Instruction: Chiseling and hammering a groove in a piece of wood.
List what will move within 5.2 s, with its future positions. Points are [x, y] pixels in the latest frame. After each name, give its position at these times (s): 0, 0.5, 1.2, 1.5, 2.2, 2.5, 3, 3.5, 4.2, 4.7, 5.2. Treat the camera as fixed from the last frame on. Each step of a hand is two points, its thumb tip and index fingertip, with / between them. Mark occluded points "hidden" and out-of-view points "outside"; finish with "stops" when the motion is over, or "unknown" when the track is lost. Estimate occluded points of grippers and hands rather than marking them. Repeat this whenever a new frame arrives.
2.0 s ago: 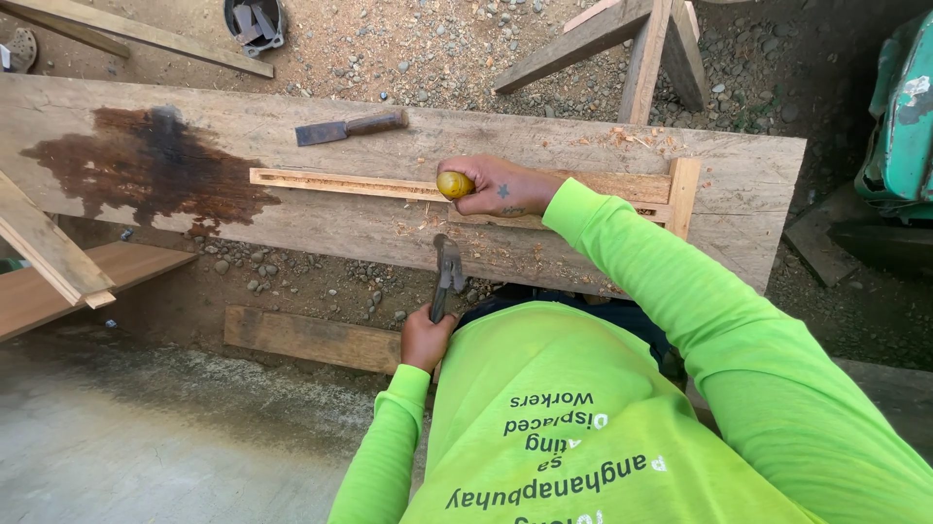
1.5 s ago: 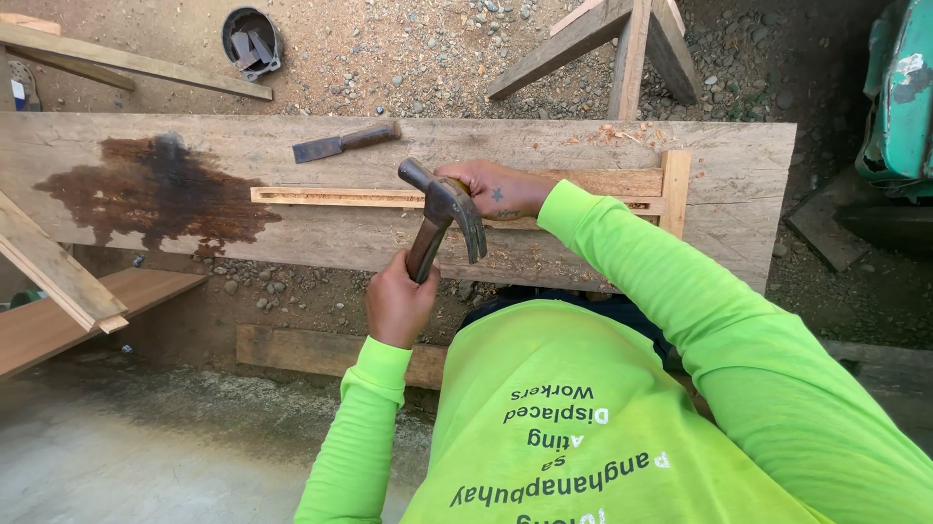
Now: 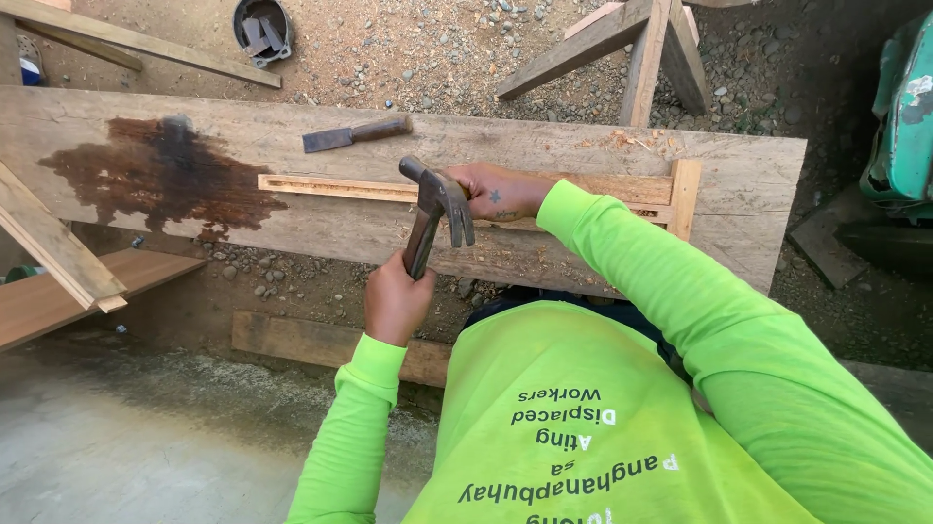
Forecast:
claw hammer: [429, 217] [426, 219] [385, 276] [417, 302] [456, 300] [446, 300] [454, 299] [401, 236] [434, 219] [376, 231] [388, 226]
yellow-handled chisel: [461, 191] [463, 194] [402, 194] [484, 189] [475, 181] [472, 184] [468, 186] [461, 191] stops
left hand: [429, 268]/[417, 268] [425, 276]/[417, 279] [414, 302]/[410, 310] [439, 340]/[435, 345] [461, 344]/[455, 341] [455, 344]/[449, 338] [460, 343]/[454, 338] [427, 274]/[418, 278] [438, 273]/[431, 271] [415, 260]/[409, 252] [424, 259]/[421, 247]
right hand: [454, 219]/[443, 208] [452, 221]/[438, 209] [404, 213]/[406, 198] [469, 207]/[487, 202] [452, 203]/[471, 199] [451, 208]/[469, 202] [450, 211]/[467, 202] [452, 218]/[461, 206] [456, 223]/[453, 211] [456, 222]/[460, 211] [461, 220]/[462, 208]

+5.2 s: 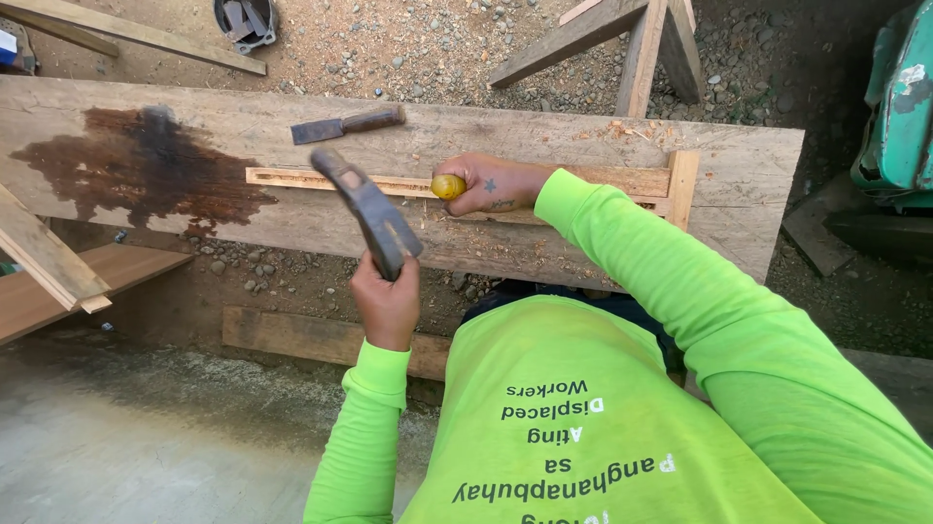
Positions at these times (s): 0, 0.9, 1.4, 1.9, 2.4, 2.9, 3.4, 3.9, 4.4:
claw hammer: [375, 221] [392, 276] [417, 283] [419, 283] [419, 280] [420, 279] stops
yellow-handled chisel: [450, 186] [478, 179] [469, 168] [457, 179] [446, 179] stops
left hand: [413, 255]/[409, 242] [417, 316]/[411, 325] [438, 325]/[430, 331] [438, 325]/[430, 331] [436, 322]/[431, 331] stops
right hand: [451, 213]/[451, 201] [471, 210]/[486, 201] [446, 194]/[464, 188] [443, 203]/[457, 197] [431, 208]/[445, 197] stops

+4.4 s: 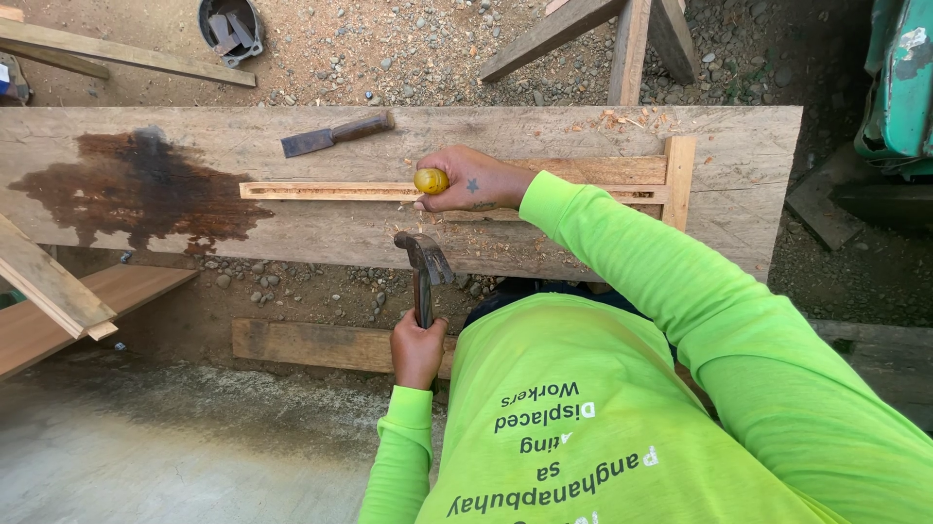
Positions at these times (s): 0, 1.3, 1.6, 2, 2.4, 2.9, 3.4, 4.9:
claw hammer: [423, 277] [392, 255] [394, 235] [333, 250] [403, 228] [409, 225] [421, 221] [448, 289]
yellow-handled chisel: [433, 182] [440, 197] [443, 195] [442, 193] [442, 196] [443, 191] [451, 187] [463, 178]
left hand: [442, 319]/[436, 326] [421, 295]/[413, 306] [418, 274]/[411, 271] [391, 272]/[384, 277] [417, 278]/[410, 274] [421, 277]/[412, 273] [429, 276]/[420, 280] [460, 335]/[453, 332]
right hand: [419, 211]/[433, 196] [434, 222]/[441, 210] [439, 222]/[445, 205] [437, 222]/[441, 208] [435, 226]/[442, 209] [439, 221]/[443, 207] [446, 217]/[447, 205] [444, 204]/[457, 188]

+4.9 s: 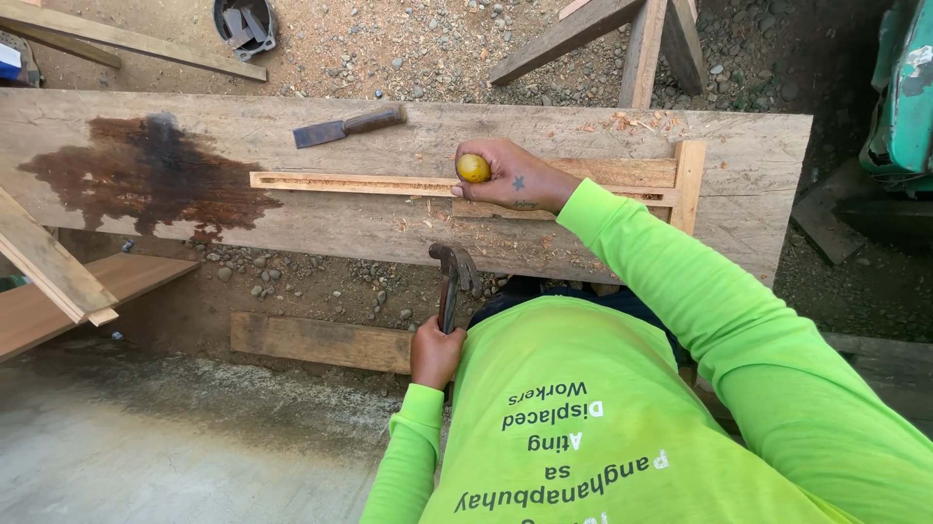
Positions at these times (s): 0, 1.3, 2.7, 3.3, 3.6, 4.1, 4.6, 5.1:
claw hammer: [450, 284] [454, 281] [435, 212] [420, 219] [435, 213] [430, 244] [415, 261] [429, 210]
yellow-handled chisel: [474, 169] [472, 178] [467, 187] [457, 192] [464, 184] [510, 174] [462, 185] [458, 173]
left hand: [460, 331]/[453, 328] [463, 328]/[456, 325] [441, 264]/[428, 266] [433, 267]/[422, 268] [437, 263]/[429, 265] [450, 290]/[439, 295] [438, 300]/[432, 302] [434, 266]/[423, 266]
right hand: [453, 194]/[466, 180] [455, 205]/[469, 190] [461, 218]/[462, 206] [457, 219]/[458, 209] [455, 217]/[452, 204] [486, 203]/[505, 194] [441, 206]/[458, 197] [446, 201]/[456, 193]

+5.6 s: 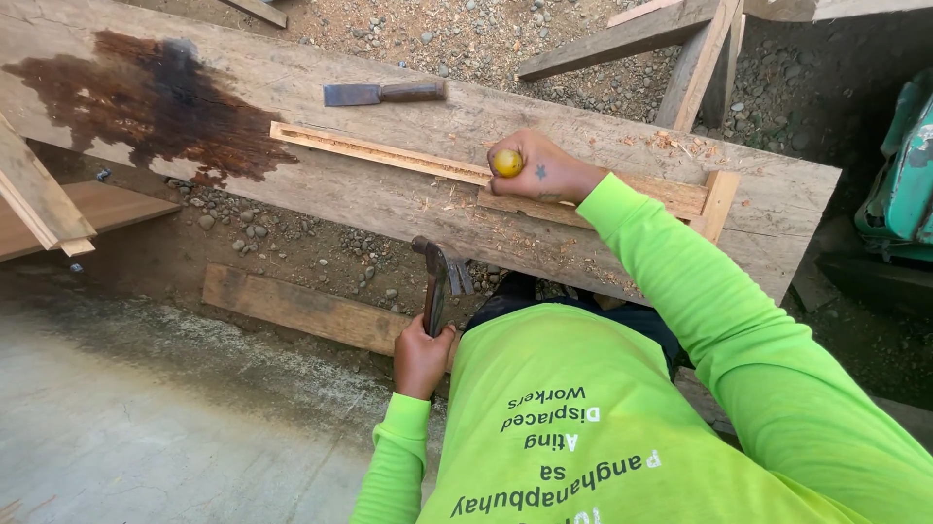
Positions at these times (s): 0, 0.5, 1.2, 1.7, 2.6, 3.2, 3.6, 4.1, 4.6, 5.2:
claw hammer: [437, 281] [452, 276] [422, 291] [429, 291] [432, 289] [434, 287] [435, 286] [400, 227] [413, 213] [428, 182]
yellow-handled chisel: [507, 163] [516, 162] [466, 211] [469, 201] [472, 198] [472, 197] [472, 195] [473, 172] [475, 187] [482, 159]
left hand: [452, 326]/[442, 326] [463, 320]/[454, 322] [435, 333]/[425, 338] [439, 333]/[429, 337] [440, 330]/[430, 331] [441, 329]/[431, 331] [441, 329]/[431, 330] [420, 276]/[410, 284] [433, 263]/[424, 267] [440, 235]/[429, 239]
right hand: [491, 183]/[514, 178] [487, 177]/[509, 176] [433, 224]/[450, 213] [442, 212]/[457, 203] [441, 208]/[459, 202] [441, 205]/[458, 201] [443, 206]/[460, 198] [442, 181]/[458, 173] [442, 201]/[462, 194] [453, 164]/[467, 158]

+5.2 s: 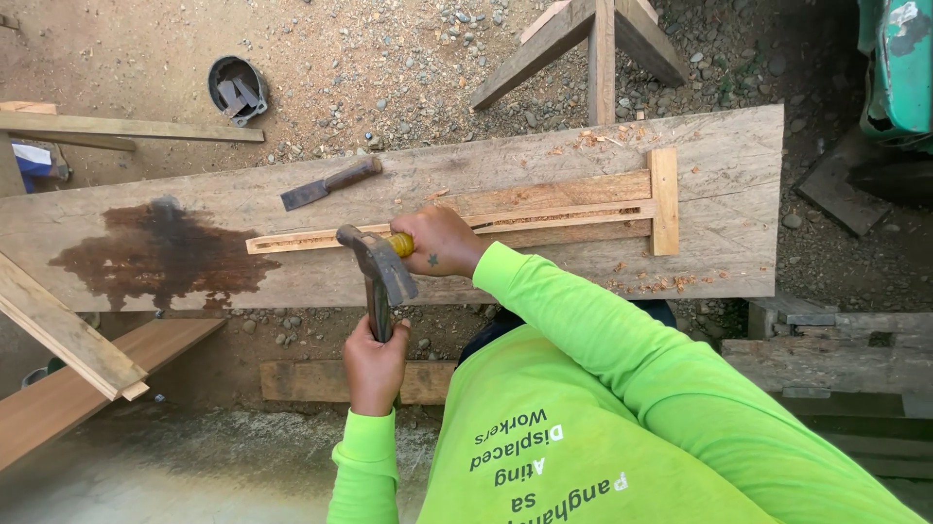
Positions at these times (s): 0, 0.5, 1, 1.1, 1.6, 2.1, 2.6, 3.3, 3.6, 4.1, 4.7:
claw hammer: [378, 279] [359, 300] [394, 292] [390, 291] [370, 306] [374, 311] [411, 359] [450, 349] [453, 344] [460, 345] [461, 352]
yellow-handled chisel: [417, 242] [414, 259] [422, 254] [426, 252] [418, 253] [403, 252] [408, 211] [542, 208] [550, 190] [453, 216] [443, 212]
left hand: [404, 321]/[395, 327] [394, 328]/[389, 329] [415, 333]/[408, 328] [406, 336]/[397, 330] [400, 338]/[396, 333] [410, 339]/[405, 346] [440, 382]/[437, 390] [472, 383]/[469, 385] [473, 382]/[467, 377] [478, 385]/[474, 385] [480, 390]/[475, 388]
right hand: [392, 257]/[404, 245] [395, 274]/[405, 262] [396, 272]/[407, 259] [397, 269]/[406, 258] [394, 271]/[409, 259] [383, 269]/[389, 257] [402, 232]/[419, 231] [501, 238]/[531, 211] [523, 205]/[563, 196] [433, 239]/[447, 231] [423, 230]/[438, 228]

